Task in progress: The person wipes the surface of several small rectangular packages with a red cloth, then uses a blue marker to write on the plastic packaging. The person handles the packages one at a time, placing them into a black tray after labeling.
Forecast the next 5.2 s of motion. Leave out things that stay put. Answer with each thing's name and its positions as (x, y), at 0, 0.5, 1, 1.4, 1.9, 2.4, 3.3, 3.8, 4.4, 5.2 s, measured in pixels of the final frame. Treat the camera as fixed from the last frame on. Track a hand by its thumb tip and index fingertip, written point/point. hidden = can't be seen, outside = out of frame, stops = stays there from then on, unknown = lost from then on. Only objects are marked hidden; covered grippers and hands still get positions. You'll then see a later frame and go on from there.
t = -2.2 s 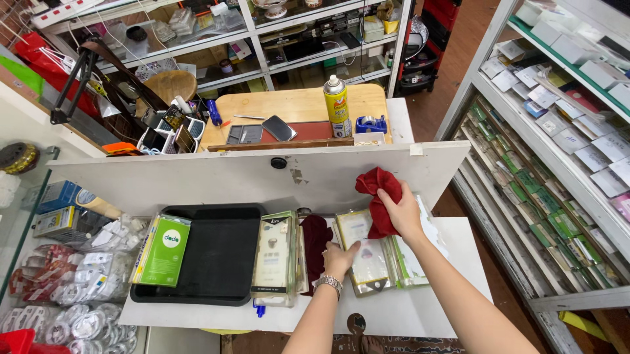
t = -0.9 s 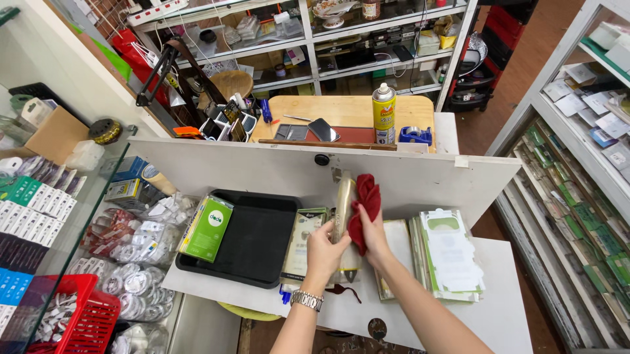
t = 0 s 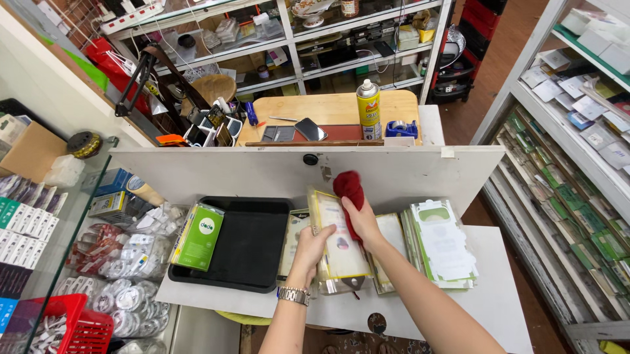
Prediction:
red cloth: (348, 194) (337, 211) (363, 208) (343, 215) (343, 175) (358, 193) (315, 205) (356, 200) (381, 199) (362, 201)
yellow-edged clear package: (339, 239) (299, 230) (280, 217) (305, 213) (317, 246) (306, 216) (302, 238) (281, 235) (286, 230) (300, 228)
black-trimmed white package: (294, 243) (294, 243) (294, 243) (294, 243) (294, 243) (294, 243) (294, 243) (294, 243) (294, 243) (321, 246)
left hand: (331, 225)/(335, 225) (292, 218)/(292, 210) (285, 220)/(271, 210) (308, 225)/(297, 210) (315, 239)/(317, 220) (254, 233)/(285, 214) (294, 247)/(293, 240) (272, 248)/(271, 237) (320, 243)/(305, 232) (308, 239)/(296, 227)
right hand: (343, 198)/(347, 192) (335, 214)/(339, 203) (363, 204)/(366, 203) (351, 205)/(346, 202) (341, 167)/(345, 159) (348, 195)/(352, 187) (312, 199)/(317, 192) (356, 188)/(364, 186) (391, 181)/(385, 185) (368, 183)/(364, 187)

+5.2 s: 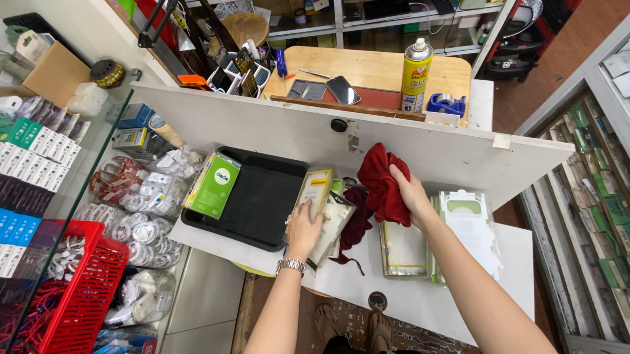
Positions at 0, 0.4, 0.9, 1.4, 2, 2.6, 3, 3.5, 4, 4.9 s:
red cloth: (383, 184) (407, 185) (423, 196) (387, 214) (406, 204) (427, 161) (334, 207) (353, 202) (368, 156) (346, 194)
yellow-edged clear package: (404, 246) (404, 246) (400, 234) (379, 217) (380, 207) (371, 223) (315, 172) (318, 199) (346, 211) (324, 210)
left hand: (319, 215)/(308, 200) (388, 220)/(377, 222) (392, 238)/(363, 231) (385, 225)/(374, 229) (363, 193)/(367, 199) (362, 205)/(370, 213) (303, 180)/(315, 179) (308, 183)/(329, 194) (339, 193)/(347, 195) (317, 188)/(320, 190)
right hand: (393, 165)/(387, 168) (416, 170)/(412, 169) (435, 180)/(428, 181) (401, 199)/(390, 202) (393, 212)/(401, 195) (430, 155)/(437, 145) (344, 227)/(347, 213) (360, 220)/(368, 193) (367, 164)/(360, 158) (343, 195)/(355, 176)

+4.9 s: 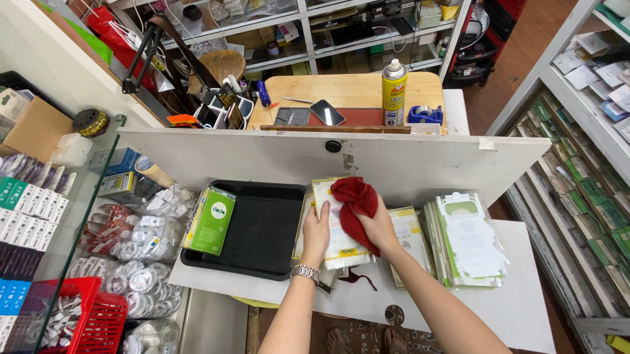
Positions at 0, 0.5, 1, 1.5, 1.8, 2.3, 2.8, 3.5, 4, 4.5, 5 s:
red cloth: (355, 206) (363, 216) (390, 202) (361, 205) (372, 210) (399, 196) (423, 203) (420, 190) (394, 211) (383, 212) (388, 194)
yellow-edged clear package: (338, 224) (336, 224) (324, 224) stops
yellow-edged clear package: (409, 241) (409, 241) (409, 241) (409, 241) (409, 241) (409, 241) (411, 245) (424, 238) (391, 242) (384, 269) (406, 260)
left hand: (326, 204)/(328, 205) (297, 212)/(302, 217) (318, 223)/(308, 219) (323, 226)/(317, 210) (314, 213)/(304, 206) (369, 206)/(367, 206) (399, 245)/(376, 243) (397, 233)/(389, 220) (361, 212)/(380, 204) (369, 212)/(376, 204) (383, 204)/(378, 194)
right hand: (352, 208)/(362, 189) (357, 217)/(373, 201) (395, 200)/(398, 193) (355, 206)/(361, 196) (376, 206)/(382, 197) (408, 192)/(412, 181) (431, 203)/(433, 189) (411, 194)/(421, 179) (390, 205)/(389, 200) (375, 224)/(387, 197) (383, 197)/(383, 186)

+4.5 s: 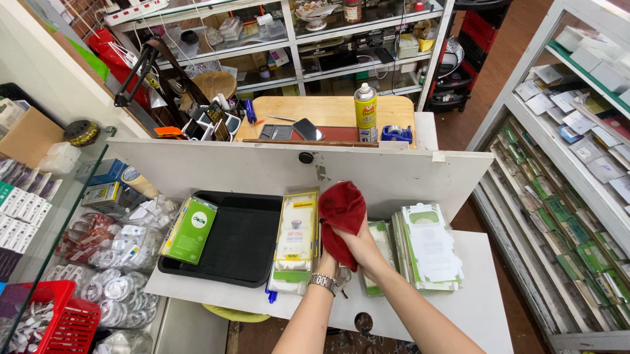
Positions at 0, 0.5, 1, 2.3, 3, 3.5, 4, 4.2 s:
red cloth: (342, 216) (350, 201) (361, 193) (371, 198) (350, 216) (334, 220) (373, 199) (355, 205)
yellow-edged clear package: (340, 267) (345, 250) (349, 238) (360, 225) (327, 199) (304, 227) (300, 217) (293, 217)
left hand: (336, 219)/(344, 212) (341, 208)/(341, 201) (360, 242)/(356, 215) (352, 207)/(365, 208) (327, 199)/(345, 196) (284, 198)/(286, 203) (311, 222)/(290, 203) (309, 203)/(305, 191)
right hand: (333, 226)/(348, 203) (344, 204)/(347, 195) (362, 182)/(351, 192) (369, 200)/(376, 191) (339, 219)/(347, 206) (323, 225)/(325, 220) (365, 197)/(371, 194) (351, 204)/(352, 201)

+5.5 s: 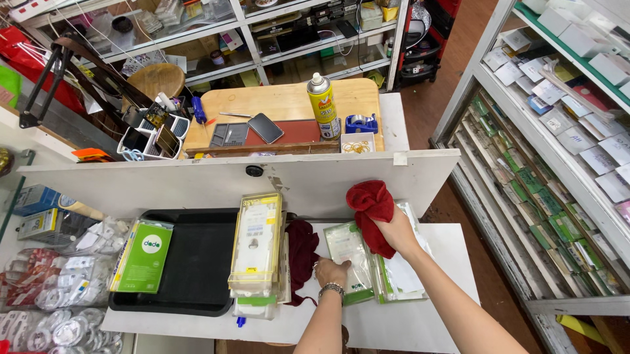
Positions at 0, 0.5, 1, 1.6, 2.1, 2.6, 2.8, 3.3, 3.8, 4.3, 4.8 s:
red cloth: (371, 211) (377, 211) (329, 225) (305, 223) (302, 239) (294, 225) (310, 218) (301, 224) (286, 250) (292, 251) (301, 234)
green-edged clear package: (349, 261) (351, 259) (325, 277) (272, 238) (256, 239) (264, 253) (278, 233) (297, 230) (222, 244) (247, 253) (245, 239)
left hand: (352, 264)/(330, 262) (356, 262)/(328, 263) (326, 243)/(324, 238) (272, 228)/(272, 215) (252, 227)/(270, 222) (258, 234)/(263, 221) (235, 232)/(262, 211) (272, 244)/(281, 219) (219, 234)/(234, 219) (238, 235)/(253, 224) (238, 234)/(235, 217)
right hand: (370, 212)/(376, 205) (374, 210)/(379, 207) (324, 231)/(337, 207) (299, 218)/(300, 212) (305, 239)/(303, 227) (295, 221)/(298, 208) (303, 208)/(299, 206) (307, 213)/(294, 212) (289, 239)/(290, 225) (301, 240)/(296, 234) (302, 224)/(307, 215)

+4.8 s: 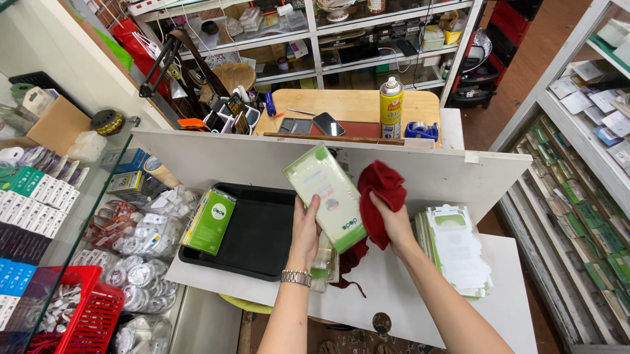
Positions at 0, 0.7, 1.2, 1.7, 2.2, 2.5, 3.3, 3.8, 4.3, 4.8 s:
red cloth: (379, 198) (405, 188) (351, 191) (378, 229) (379, 270) stops
green-edged clear package: (326, 198) (330, 195) (314, 199) (326, 198) (328, 200) (364, 226) (356, 241) stops
blue marker: (288, 286) (288, 286) (288, 286) (288, 286) (288, 286) (288, 286) (288, 286) (283, 286) (245, 308) (298, 241)
left hand: (316, 196)/(311, 185) (326, 207)/(323, 191) (295, 208)/(316, 192) (288, 210)/(308, 190) (291, 204)/(310, 188) (329, 204)/(322, 197) (256, 264)/(261, 266) (293, 293)/(282, 290) (245, 322)/(239, 312) (248, 252)/(257, 244)
right hand: (372, 196)/(373, 192) (374, 196)/(393, 182) (340, 197)/(361, 171) (386, 209)/(389, 207) (391, 188)/(385, 183) (373, 207)/(372, 197) (324, 253)/(329, 265) (307, 293)/(303, 284) (269, 305)/(269, 292) (300, 237)/(298, 237)

